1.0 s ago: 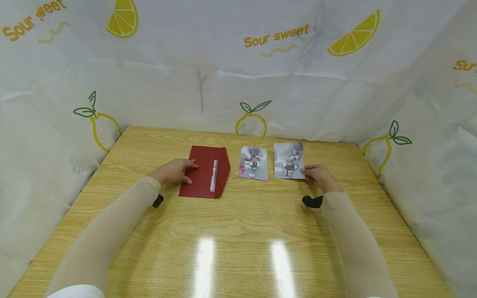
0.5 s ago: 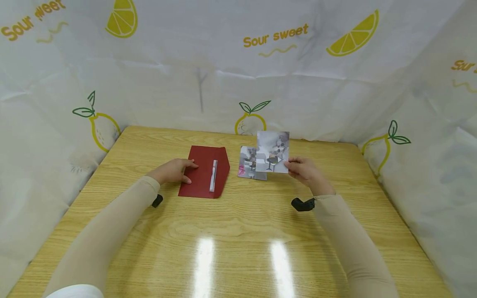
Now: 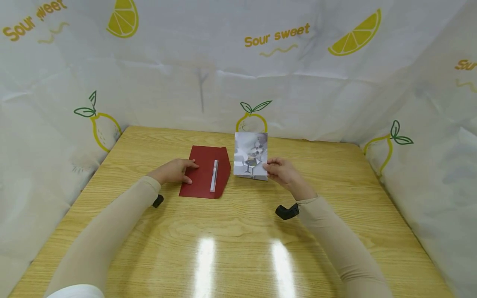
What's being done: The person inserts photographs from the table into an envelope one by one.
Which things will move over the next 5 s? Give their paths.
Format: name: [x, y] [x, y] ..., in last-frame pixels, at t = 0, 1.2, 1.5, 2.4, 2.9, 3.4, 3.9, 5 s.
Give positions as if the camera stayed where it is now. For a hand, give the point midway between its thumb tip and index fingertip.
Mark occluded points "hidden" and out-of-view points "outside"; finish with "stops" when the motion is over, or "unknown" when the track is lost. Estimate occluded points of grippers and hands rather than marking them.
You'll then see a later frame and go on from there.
grey printed photograph: [250, 154] [231, 167] stops
right hand: [271, 165] [250, 174] [248, 175] [246, 176] [245, 177] [246, 177] [247, 173] [247, 171]

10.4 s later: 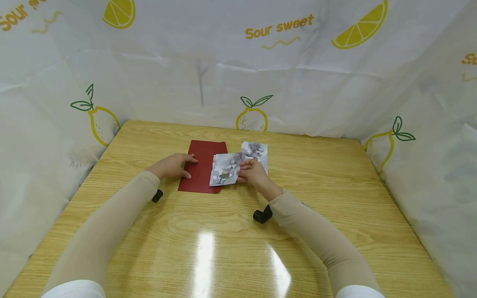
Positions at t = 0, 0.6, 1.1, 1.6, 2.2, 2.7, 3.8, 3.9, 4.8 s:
grey printed photograph: [226, 169] [225, 170] [223, 170] [221, 170] [219, 169] [218, 169] stops
right hand: [244, 169] [244, 170] [240, 169] [235, 169] [232, 167] [229, 165] [227, 168] stops

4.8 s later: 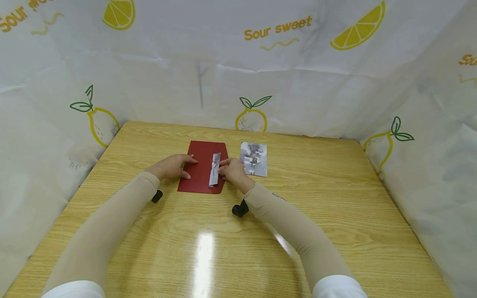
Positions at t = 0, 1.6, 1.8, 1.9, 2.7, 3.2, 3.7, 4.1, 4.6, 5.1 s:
right hand: [223, 168] [219, 169] [219, 169] [219, 169] [219, 170] [220, 170] [228, 162] [257, 154] [274, 163] [270, 169]

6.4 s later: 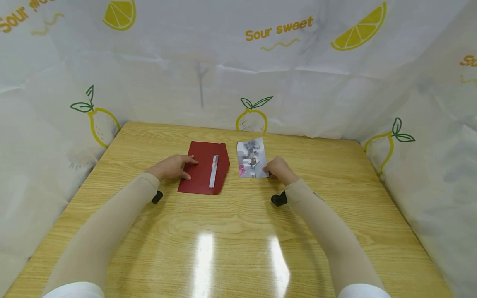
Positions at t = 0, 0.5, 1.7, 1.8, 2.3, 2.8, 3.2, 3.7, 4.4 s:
grey photograph with pink corner: [252, 158] [256, 157] [246, 153] [244, 155] [233, 164] [229, 167] [230, 167] [229, 169] [225, 169]
right hand: [272, 171] [276, 165] [266, 164] [264, 166] [253, 173] [248, 175] [247, 176] [245, 177] [241, 177]

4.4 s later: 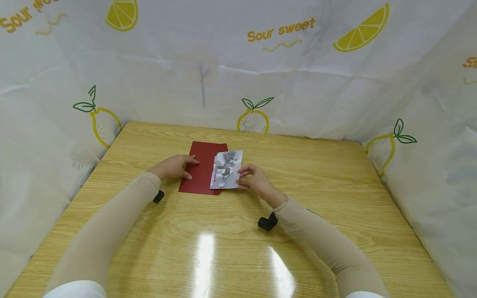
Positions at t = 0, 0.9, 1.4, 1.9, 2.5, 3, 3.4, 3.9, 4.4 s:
grey photograph with pink corner: [227, 170] [221, 169] [219, 169] stops
right hand: [243, 178] [232, 175] [228, 175] [231, 171] [228, 172] [226, 173] [224, 173] stops

